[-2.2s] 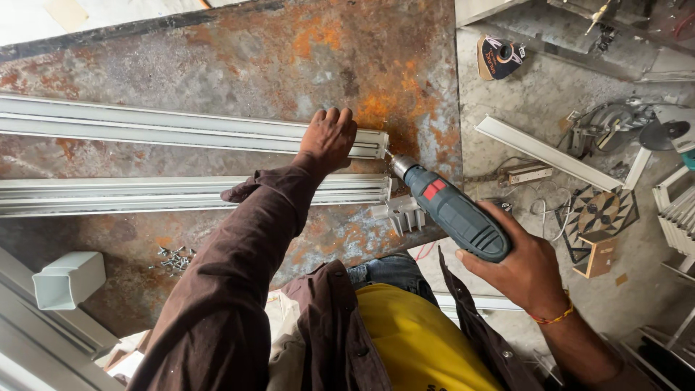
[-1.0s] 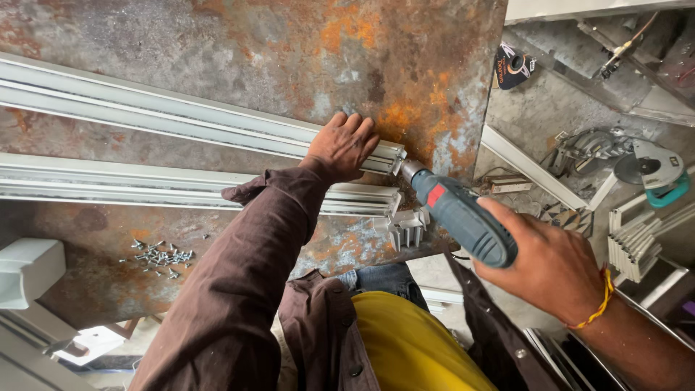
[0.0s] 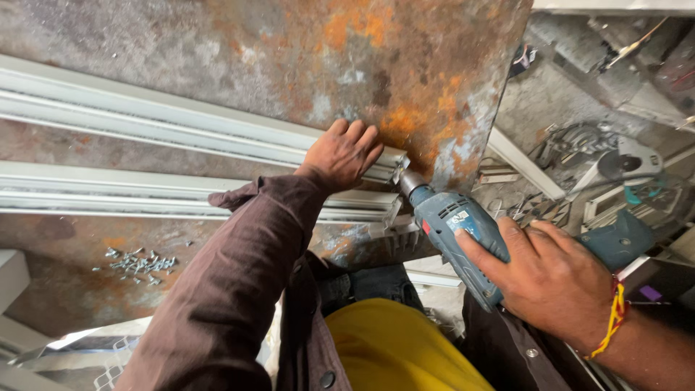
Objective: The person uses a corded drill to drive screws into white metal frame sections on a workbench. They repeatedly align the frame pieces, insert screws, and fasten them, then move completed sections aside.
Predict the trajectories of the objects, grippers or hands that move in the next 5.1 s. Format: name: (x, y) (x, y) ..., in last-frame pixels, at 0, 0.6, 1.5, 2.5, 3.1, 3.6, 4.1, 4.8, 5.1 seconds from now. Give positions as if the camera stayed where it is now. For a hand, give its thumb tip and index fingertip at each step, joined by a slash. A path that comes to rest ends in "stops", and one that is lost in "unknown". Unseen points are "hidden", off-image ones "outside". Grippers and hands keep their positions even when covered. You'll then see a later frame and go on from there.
blue-grey corded drill: (462, 237) (479, 176) (438, 139) stops
wide white metal frame section: (185, 124) (157, 153) (147, 170) stops
ribbed white metal frame section: (187, 198) (187, 198) (207, 263) (430, 310) (183, 271) (178, 231) (191, 225) stops
small grey corner connector: hidden hidden hidden hidden hidden (426, 229) (404, 202) (409, 186) (409, 186)
left hand: (365, 165)/(366, 151) (383, 191)/(363, 147) (244, 228)/(253, 237) (335, 292)/(333, 281) (290, 266)/(287, 225) (276, 224)/(277, 192) (277, 228)/(280, 193) stops
right hand: (504, 267)/(457, 230) (490, 207)/(508, 176) (394, 293)/(397, 280) (585, 306)/(563, 280) (368, 235)/(361, 229) (413, 228)/(414, 220) (391, 208)/(397, 191) (396, 224)/(401, 211) (396, 227)/(399, 211)

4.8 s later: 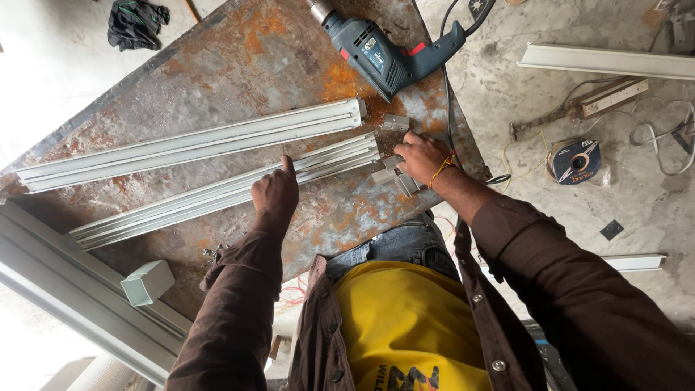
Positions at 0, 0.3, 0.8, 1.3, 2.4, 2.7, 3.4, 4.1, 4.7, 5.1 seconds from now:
wide white metal frame section: (195, 146) (195, 146) (195, 146) (195, 146) (220, 126) (300, 101) (180, 168) (183, 165) (209, 146) (188, 160)
ribbed white metal frame section: (228, 192) (228, 192) (228, 191) (227, 194) (212, 195) stops
small grey corner connector: (396, 124) (396, 124) (396, 124) (396, 124) (396, 124) (396, 124) (396, 124) (395, 133) (367, 124) (392, 138)
small metal corner connector: (397, 162) (397, 164) (386, 146) (385, 150) (378, 146) stops
left hand: (285, 181)/(283, 155) (286, 183)/(284, 156) (286, 183)/(285, 156) (290, 184)/(288, 156) (220, 185)/(230, 173) (243, 160)/(211, 154) (266, 170)/(251, 132) (259, 155)/(247, 127) (263, 132)/(258, 116) (275, 154)/(265, 120)
right hand: (399, 168)/(400, 155) (400, 171)/(398, 155) (392, 149)/(388, 140) (389, 152)/(390, 144) (350, 242)/(336, 206) (371, 188)/(352, 139) (337, 155)/(315, 121) (389, 134)/(390, 125) (356, 133)/(361, 118) (391, 138)/(392, 129)

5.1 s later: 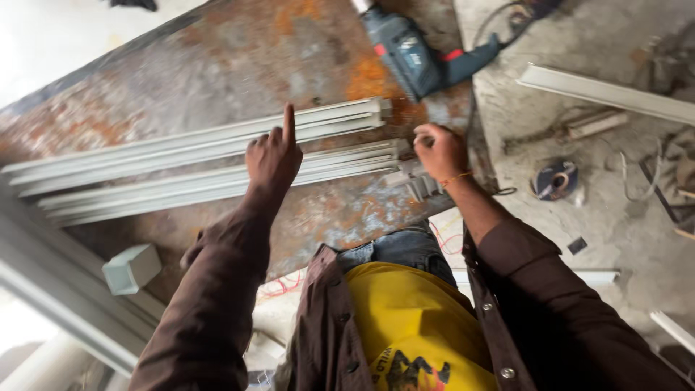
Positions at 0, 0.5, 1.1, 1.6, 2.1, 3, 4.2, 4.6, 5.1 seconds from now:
small whitish corner connector: hidden (414, 166) (412, 151) (409, 151) (402, 152) (406, 142) stops
left hand: (295, 146)/(291, 111) (324, 179)/(318, 142) (321, 182)/(317, 146) (320, 181)/(318, 147) (320, 181)/(316, 147) (348, 201)/(329, 164) (307, 134)/(308, 102) (312, 129)/(312, 104) (323, 144)/(315, 116)
right hand: (417, 141)/(418, 132) (404, 185)/(402, 176) (415, 157)/(421, 140) (412, 154)/(420, 145) (409, 158)/(405, 147) (423, 198)/(428, 193) (396, 100)/(397, 93) (386, 102)/(388, 96) (418, 65)/(435, 37)

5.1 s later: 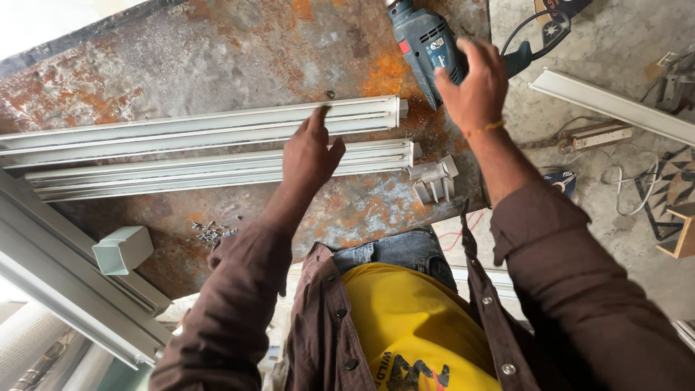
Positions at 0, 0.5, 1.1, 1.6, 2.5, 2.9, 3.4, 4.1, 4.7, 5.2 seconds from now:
blue-grey corded drill: (435, 56) (471, 79) (494, 373) outside outside (517, 344) (504, 304) (472, 296) (456, 271) (449, 264)
left hand: (331, 145)/(326, 115) (352, 213)/(361, 206) (397, 232)/(400, 238) (422, 264)/(427, 276) (492, 360)/(497, 334) (481, 314)/(467, 298) (383, 193)/(409, 142) (374, 177)/(404, 150) (385, 187)/(412, 162) (381, 189)/(412, 166)
right hand: (438, 70)/(460, 43) (449, 102)/(490, 60) outside/(499, 314) outside/(505, 344) outside/(508, 334) (514, 383)/(504, 335) (499, 344)/(493, 322) (466, 342)/(462, 324) (446, 321)/(474, 276) (442, 312)/(473, 268)

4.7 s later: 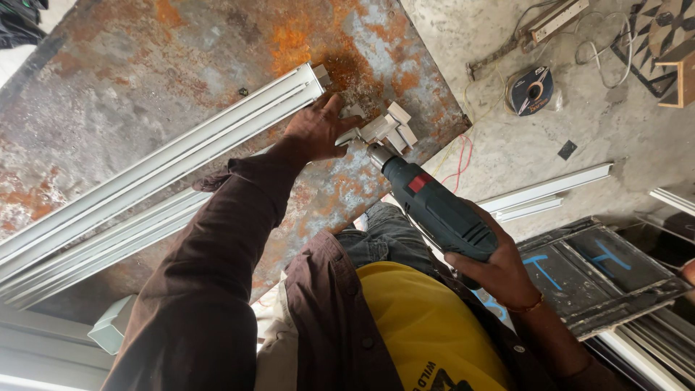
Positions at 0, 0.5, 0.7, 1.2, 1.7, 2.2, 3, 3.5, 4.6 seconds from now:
blue-grey corded drill: (438, 209) (429, 206) (422, 197) (412, 190) (402, 190) (391, 200) (389, 197) (376, 185) (398, 165)
left hand: (345, 155)/(361, 119) (343, 159)/(363, 124) (343, 160)/(362, 124) (345, 164)/(363, 124) (345, 161)/(361, 124) (345, 151)/(362, 133) (342, 150)/(357, 135) (342, 159)/(355, 119) (343, 145)/(346, 100)
right hand: (449, 258)/(458, 205) (440, 252)/(453, 198) (429, 243)/(444, 189) (420, 233)/(433, 179) (416, 239)/(417, 164) (421, 231)/(407, 184) (428, 215)/(398, 178) (396, 240)/(385, 160) (407, 206)/(413, 143)

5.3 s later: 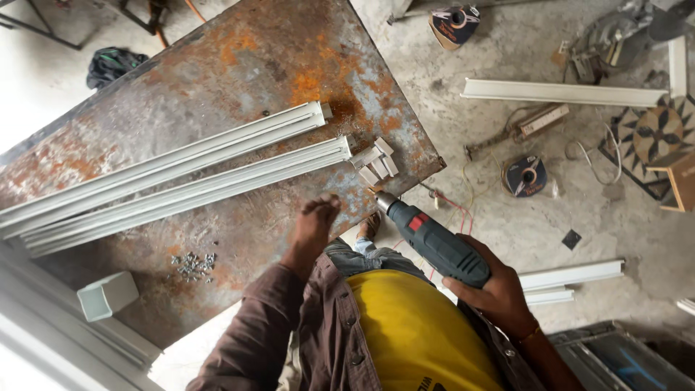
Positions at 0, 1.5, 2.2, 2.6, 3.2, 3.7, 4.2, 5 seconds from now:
blue-grey corded drill: (438, 242) (465, 261) (419, 214) (407, 203) (409, 200) (396, 198) (384, 198) (385, 195)
ribbed white metal frame section: (193, 194) (193, 194) (214, 222) (217, 219) (222, 219) stops
left hand: (330, 204)/(330, 200) (340, 193)/(326, 182) (338, 190)/(335, 172) (347, 195)/(340, 177) (345, 192)/(345, 176) (347, 191)/(346, 176) (352, 194)/(349, 181) (351, 188)/(349, 181)
right hand: (449, 282)/(459, 240) (478, 305)/(489, 255) (430, 252)/(442, 204) (417, 235)/(426, 188) (420, 232)/(428, 183) (411, 231)/(408, 177) (407, 227)/(390, 177) (405, 225)/(391, 171)

